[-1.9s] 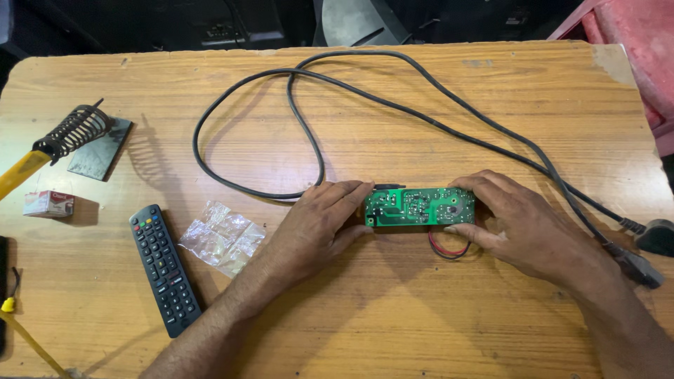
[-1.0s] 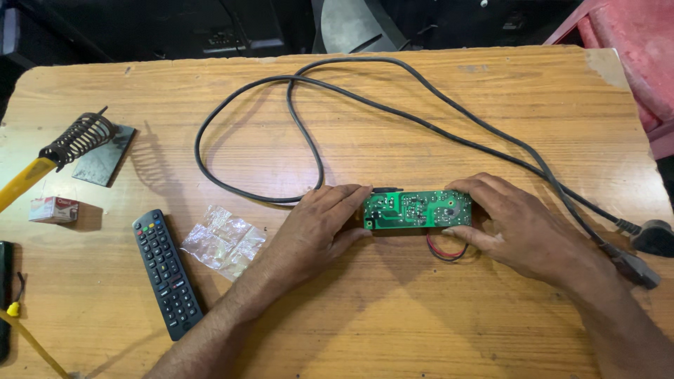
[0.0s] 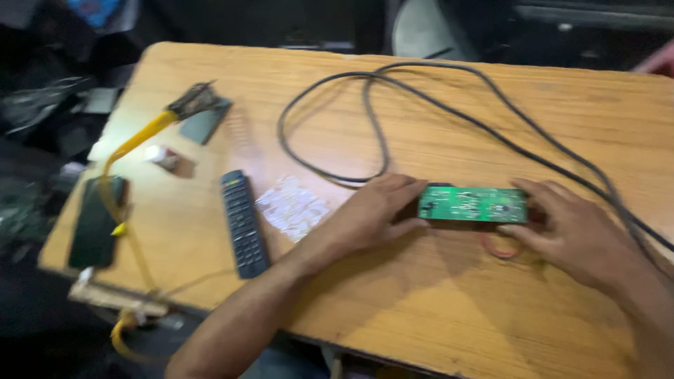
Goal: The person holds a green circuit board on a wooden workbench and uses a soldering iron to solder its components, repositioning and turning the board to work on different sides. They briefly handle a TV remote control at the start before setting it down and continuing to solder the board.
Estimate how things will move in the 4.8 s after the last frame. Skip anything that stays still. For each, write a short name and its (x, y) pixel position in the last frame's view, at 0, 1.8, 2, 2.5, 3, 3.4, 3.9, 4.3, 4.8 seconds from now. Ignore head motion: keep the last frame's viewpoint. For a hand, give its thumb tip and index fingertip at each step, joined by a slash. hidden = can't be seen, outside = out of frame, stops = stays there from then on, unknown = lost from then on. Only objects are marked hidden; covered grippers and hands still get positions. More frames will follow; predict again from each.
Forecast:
black TV remote control: (243, 223) (175, 245) (153, 254) (176, 246) (206, 241) (225, 222) (223, 237) stops
yellow soldering iron: (150, 130) (150, 130) (150, 130) (150, 130) (150, 130) (150, 130) (150, 130) (133, 158) (521, 276)
left hand: (424, 226)/(430, 183) (173, 248)/(181, 231) (154, 262)/(156, 241) (170, 255)/(170, 238) (222, 241)/(186, 218) (243, 231)/(197, 207) (147, 159)/(100, 148) (111, 178)/(102, 159) outside/(565, 349)
right hand: (507, 231)/(519, 182) (524, 179)/(536, 152) (530, 181)/(541, 152) unknown

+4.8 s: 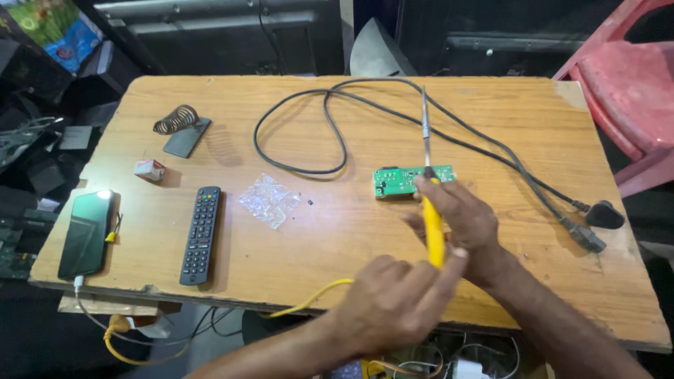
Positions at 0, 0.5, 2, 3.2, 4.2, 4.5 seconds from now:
green circuit board: (413, 181) (414, 181) (419, 158) (418, 160) stops
yellow soldering iron: (432, 216) (475, 185) (535, 143) (505, 159) (487, 161) (488, 163)
left hand: (437, 291)/(456, 250) (382, 211)/(383, 163) (389, 176)/(383, 153) (388, 177)/(382, 163) stops
right hand: (413, 212)/(430, 182) (450, 187)/(456, 163) (512, 143)/(508, 134) (478, 169)/(473, 154) (457, 172)/(456, 157) (457, 174)/(456, 159)

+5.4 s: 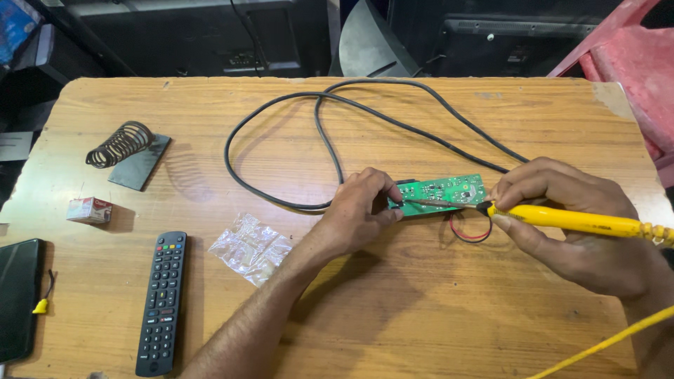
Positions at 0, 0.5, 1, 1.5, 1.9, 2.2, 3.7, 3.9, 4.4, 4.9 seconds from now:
left hand: (399, 215)/(393, 199) (398, 216)/(393, 199) (397, 208)/(393, 197) (396, 211)/(393, 203) (397, 202)/(395, 186) (400, 214)/(394, 195) (400, 210)/(395, 194) stops
right hand: (502, 228)/(503, 207) (503, 231)/(504, 211) (498, 233)/(502, 212) (497, 232)/(500, 209) (497, 223)/(500, 200) (504, 218)/(499, 195) (508, 228)/(505, 209) (507, 229)/(504, 210) (510, 224)/(507, 207) (519, 204)/(511, 195)

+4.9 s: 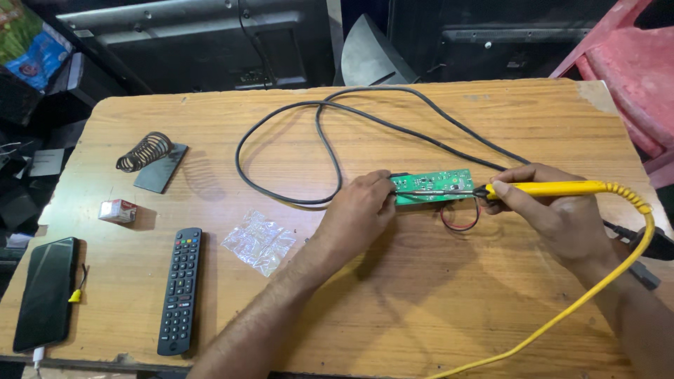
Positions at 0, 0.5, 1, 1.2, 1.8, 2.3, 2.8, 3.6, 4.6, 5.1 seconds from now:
yellow soldering iron: (532, 189) (531, 192) (529, 202) (523, 202) (503, 203) (506, 198) (507, 196) (506, 195) (503, 200) (500, 203)
right hand: (504, 189)/(498, 182) (504, 189)/(493, 186) (495, 210)/(488, 193) (491, 214)/(481, 194) (475, 216)/(461, 196) (480, 212)/(466, 191) (480, 209)/(466, 188) (479, 209)/(466, 188) (477, 214)/(464, 190) (475, 217)/(464, 193)

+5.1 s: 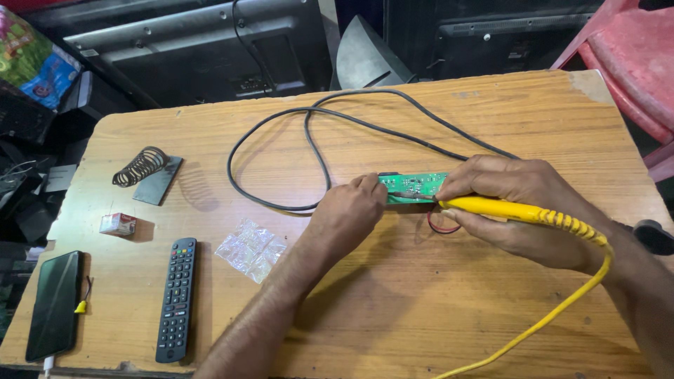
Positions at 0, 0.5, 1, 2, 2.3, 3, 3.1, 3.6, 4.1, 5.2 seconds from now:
green circuit board: (417, 188) (418, 189) (418, 189) (417, 186) (403, 189) (403, 198) (404, 201) (409, 198) (384, 204) (375, 172)
yellow soldering iron: (481, 205) (483, 201) (483, 203) (484, 204) (529, 198) (549, 297) (554, 301) (586, 332) (560, 345) (560, 211)
left hand: (374, 202)/(370, 200) (377, 201)/(370, 199) (378, 203)/(371, 199) (378, 200)/(370, 201) (391, 225)/(375, 227) (399, 233)/(389, 232) (404, 235)/(394, 235) (405, 231)/(416, 225) (394, 235)/(398, 229) (391, 192)/(394, 188)
right hand: (457, 220)/(445, 196) (459, 214)/(445, 190) (458, 215)/(444, 191) (460, 214)/(448, 190) (491, 205)/(489, 180) (514, 290)/(517, 268) (517, 292)/(521, 270) (548, 325)/(552, 299) (523, 333)/(528, 308) (525, 205)/(518, 198)

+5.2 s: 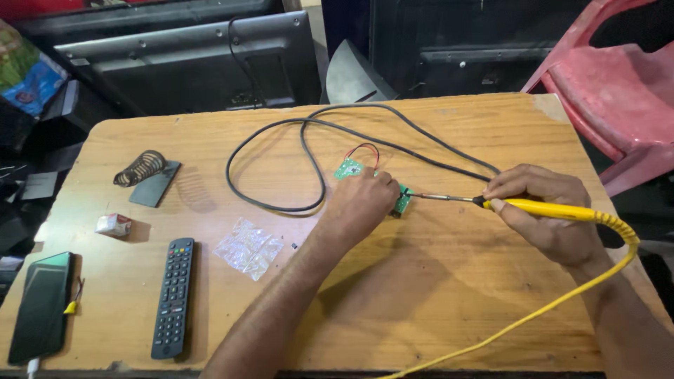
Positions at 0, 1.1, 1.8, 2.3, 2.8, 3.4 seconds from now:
yellow soldering iron: (527, 207) (519, 206) (515, 210) (510, 217) (504, 219) (497, 227)
right hand: (498, 203)/(492, 197) (489, 203)/(481, 200) (486, 207)/(480, 203) (482, 213)/(478, 208) (477, 217)/(475, 210) (470, 223)/(469, 215)

